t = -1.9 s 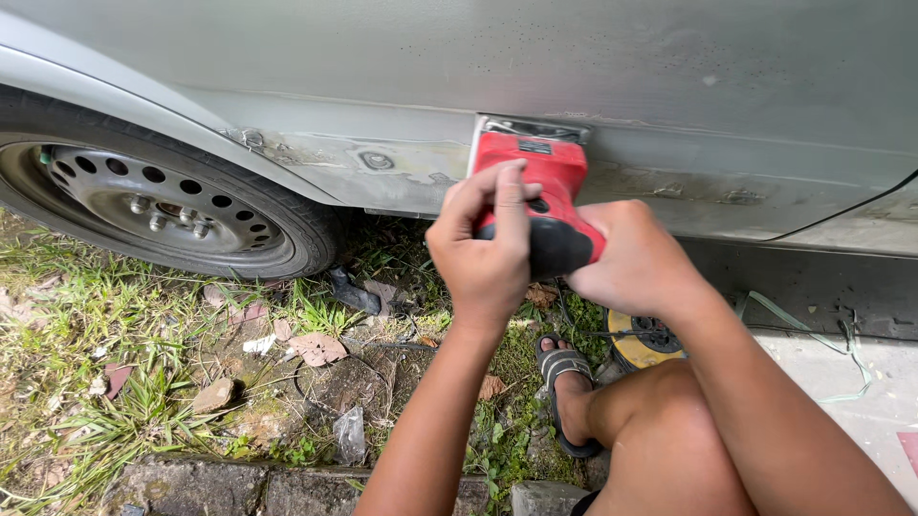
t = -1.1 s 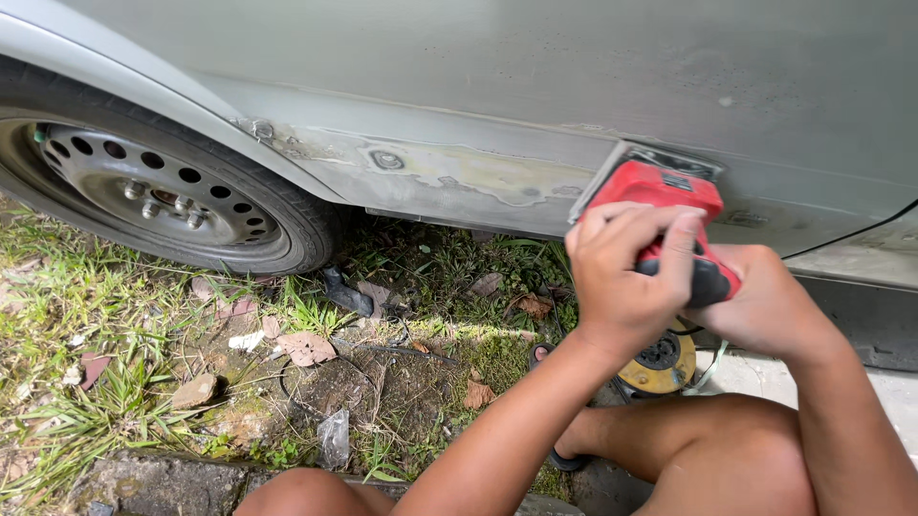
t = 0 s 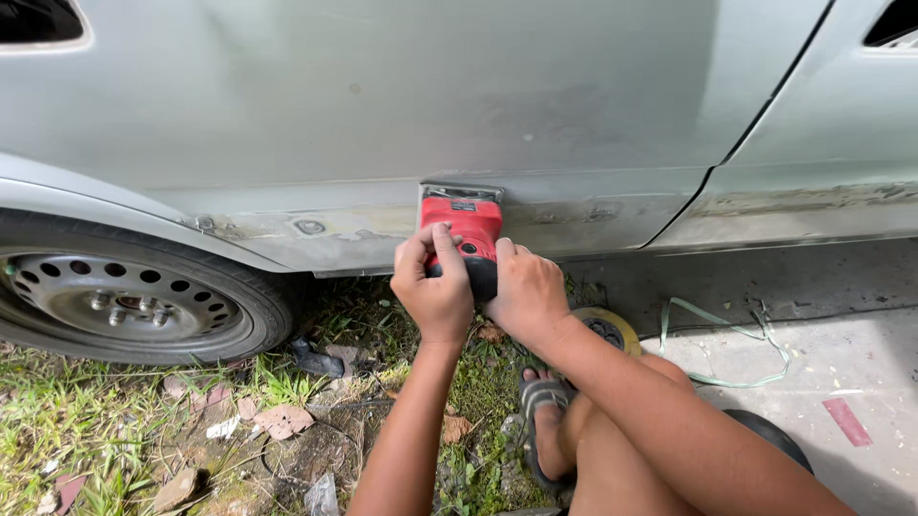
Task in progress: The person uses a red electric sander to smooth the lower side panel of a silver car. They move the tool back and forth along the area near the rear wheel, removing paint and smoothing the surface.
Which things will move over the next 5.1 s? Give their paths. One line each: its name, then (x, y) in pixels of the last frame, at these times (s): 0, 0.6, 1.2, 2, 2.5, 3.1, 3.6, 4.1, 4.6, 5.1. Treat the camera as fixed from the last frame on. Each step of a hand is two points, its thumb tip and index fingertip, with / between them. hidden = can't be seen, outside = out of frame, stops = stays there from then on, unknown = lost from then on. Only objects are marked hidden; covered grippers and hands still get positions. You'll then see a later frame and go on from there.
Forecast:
red electric sander: (462, 234) (588, 228) (605, 222) (593, 231) (622, 228) (530, 232) (601, 224) (531, 237) (600, 230) (496, 238)
left hand: (440, 228)/(453, 230) (616, 228)/(626, 224) (608, 221)/(622, 213) (643, 268)/(620, 245) (674, 268)/(650, 238) (573, 276)/(550, 244) (650, 271)/(634, 243) (559, 259)/(546, 250) (643, 263)/(626, 248) (503, 256)/(500, 246)
right hand: (506, 296)/(503, 270) (593, 302)/(599, 276) (631, 285)/(625, 261) (612, 281)/(629, 265) (639, 280)/(650, 256) (546, 291)/(562, 260) (620, 277)/(645, 264) (548, 290)/(559, 262) (621, 278)/(643, 264) (514, 292)/(524, 265)

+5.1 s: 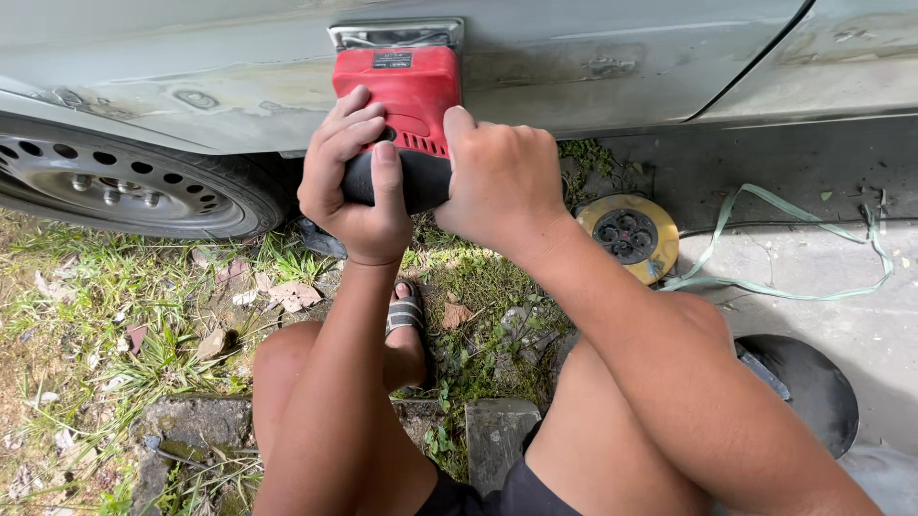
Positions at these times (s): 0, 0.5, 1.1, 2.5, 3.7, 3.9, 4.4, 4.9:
red electric sander: (399, 112) (593, 89) (413, 107) (425, 110) (380, 99) (418, 102) (583, 92) (459, 115)
left hand: (380, 146)/(382, 128) (633, 141)/(615, 122) (400, 143)/(399, 127) (426, 147)/(411, 135) (383, 121)/(370, 120) (426, 128)/(410, 126) (631, 145)/(614, 138) (470, 154)/(461, 151)
right hand: (453, 190)/(464, 151) (626, 165)/(650, 121) (472, 183)/(465, 103) (454, 164)/(461, 108) (427, 152)/(420, 104) (475, 188)/(451, 93) (634, 168)/(640, 103) (500, 198)/(496, 117)

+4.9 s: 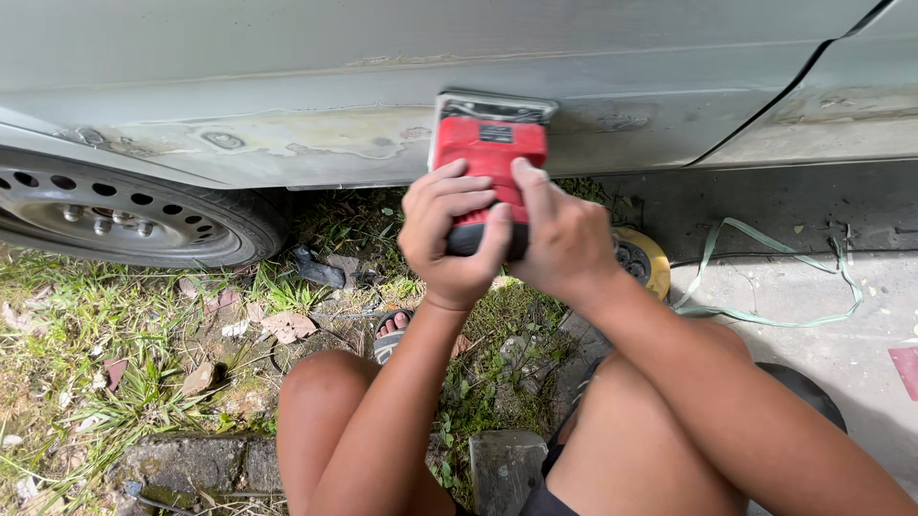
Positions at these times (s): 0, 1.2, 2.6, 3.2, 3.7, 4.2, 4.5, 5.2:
red electric sander: (488, 165) (475, 179) (486, 183) (492, 180) (483, 176) (464, 178) (483, 179) (456, 177)
left hand: (506, 204)/(495, 201) (482, 213)/(474, 213) (502, 218)/(493, 221) (509, 219)/(500, 220) (492, 215)/(486, 213) (466, 218)/(460, 211) (487, 219)/(481, 213) (453, 216)/(449, 209)
right hand: (518, 238)/(518, 165) (509, 244)/(496, 175) (519, 239)/(504, 178) (521, 239)/(513, 180) (511, 232)/(501, 174) (491, 237)/(478, 175) (514, 237)/(500, 177) (486, 233)/(473, 177)

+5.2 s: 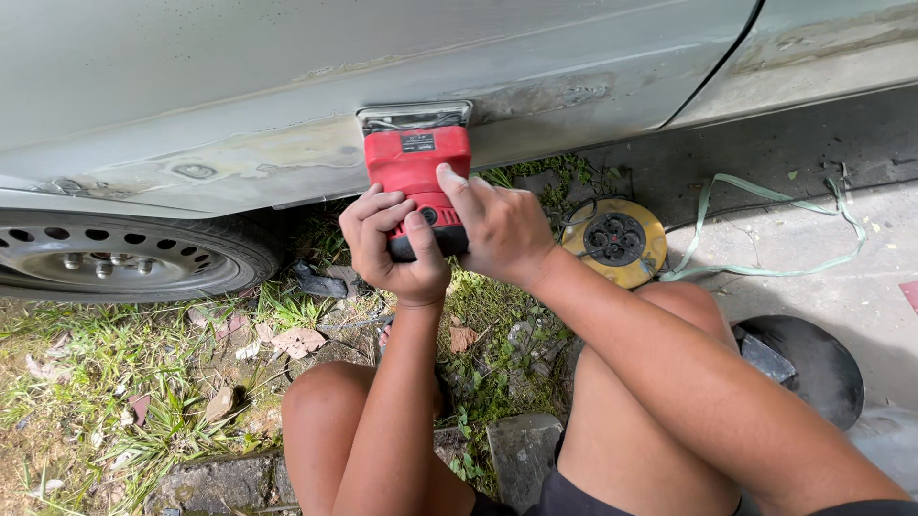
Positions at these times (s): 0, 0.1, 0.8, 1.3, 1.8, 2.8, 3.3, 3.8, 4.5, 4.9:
red electric sander: (417, 175) (400, 176) (422, 161) (396, 194) (432, 151) (557, 115) (629, 109) (534, 161) (502, 155) (528, 162)
left hand: (416, 214)/(414, 208) (392, 216)/(393, 207) (415, 201)/(417, 195) (369, 231)/(377, 224) (432, 178)/(430, 194) (618, 141)/(598, 160) (713, 146)/(678, 143) (583, 179)/(561, 185) (566, 184)/(553, 190) (611, 191)/(596, 193)
right hand: (459, 225)/(437, 172) (447, 232)/(418, 171) (456, 210)/(444, 156) (451, 235)/(405, 186) (467, 205)/(477, 150) (605, 164)/(605, 118) (685, 161)/(690, 99) (593, 190)/(568, 154) (553, 190)/(546, 154) (581, 192)/(577, 164)

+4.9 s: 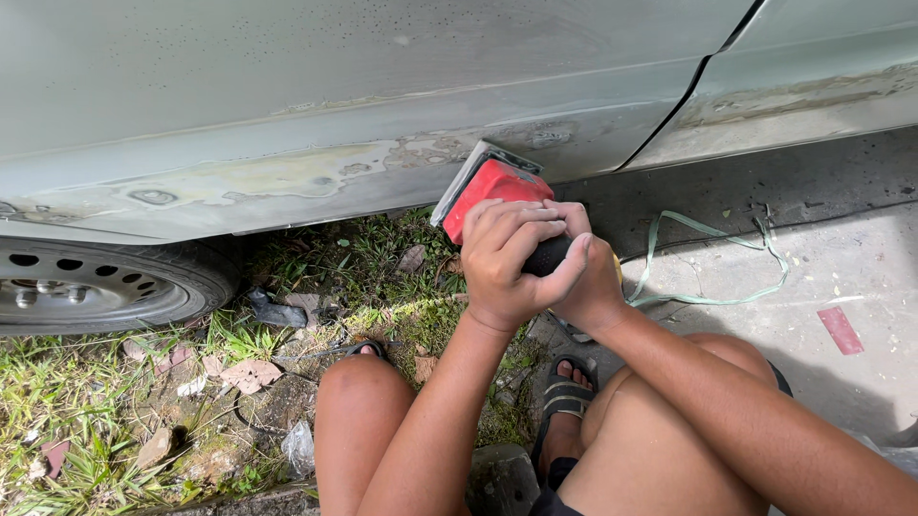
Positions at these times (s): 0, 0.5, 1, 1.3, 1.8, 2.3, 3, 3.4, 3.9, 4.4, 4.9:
red electric sander: (499, 201) (518, 197) (515, 195) (540, 201) (607, 193) (544, 203) (450, 218) (353, 226) (436, 229) (565, 204) (549, 206)
left hand: (576, 231)/(563, 233) (584, 233)/(574, 238) (573, 233)/(564, 239) (585, 229)/(574, 240) (638, 225)/(612, 218) (561, 230)/(547, 230) (452, 243)/(446, 243) (338, 258)/(342, 258) (434, 248)/(430, 253) (583, 228)/(572, 232) (561, 230)/(552, 234)
right hand: (547, 230)/(544, 204) (549, 244)/(558, 206) (553, 236)/(556, 200) (582, 237)/(578, 201) (641, 225)/(642, 186) (584, 247)/(575, 198) (495, 256)/(479, 218) (409, 263)/(381, 222) (491, 279)/(468, 229) (604, 249)/(598, 203) (591, 250)/(580, 200)

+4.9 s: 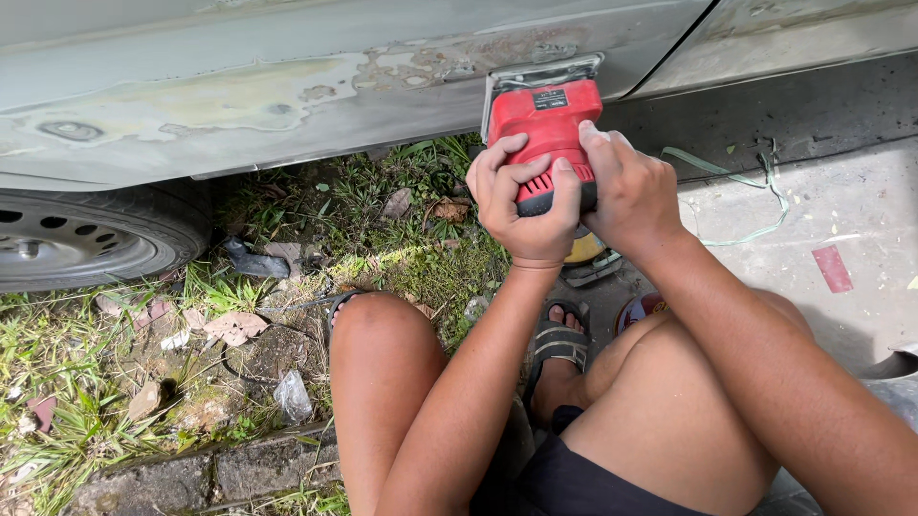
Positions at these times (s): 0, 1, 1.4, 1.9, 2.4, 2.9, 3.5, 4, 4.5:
red electric sander: (546, 132) (542, 131) (563, 128) (523, 136) (592, 124) (522, 136) (426, 153) (355, 143) (384, 98)
left hand: (560, 159)/(550, 164) (557, 161)/(549, 165) (580, 155)/(570, 159) (539, 159)/(529, 165) (613, 151)/(598, 159) (532, 161)/(524, 168) (421, 181)/(419, 188) (341, 176)/(344, 179) (401, 125)/(398, 142)
right hand: (592, 184)/(582, 125) (591, 192)/(574, 122) (607, 184)/(599, 128) (581, 204)/(559, 129) (623, 159)/(637, 119) (575, 204)/(555, 129) (492, 211)/(458, 145) (430, 205)/(392, 135) (419, 194)/(434, 110)

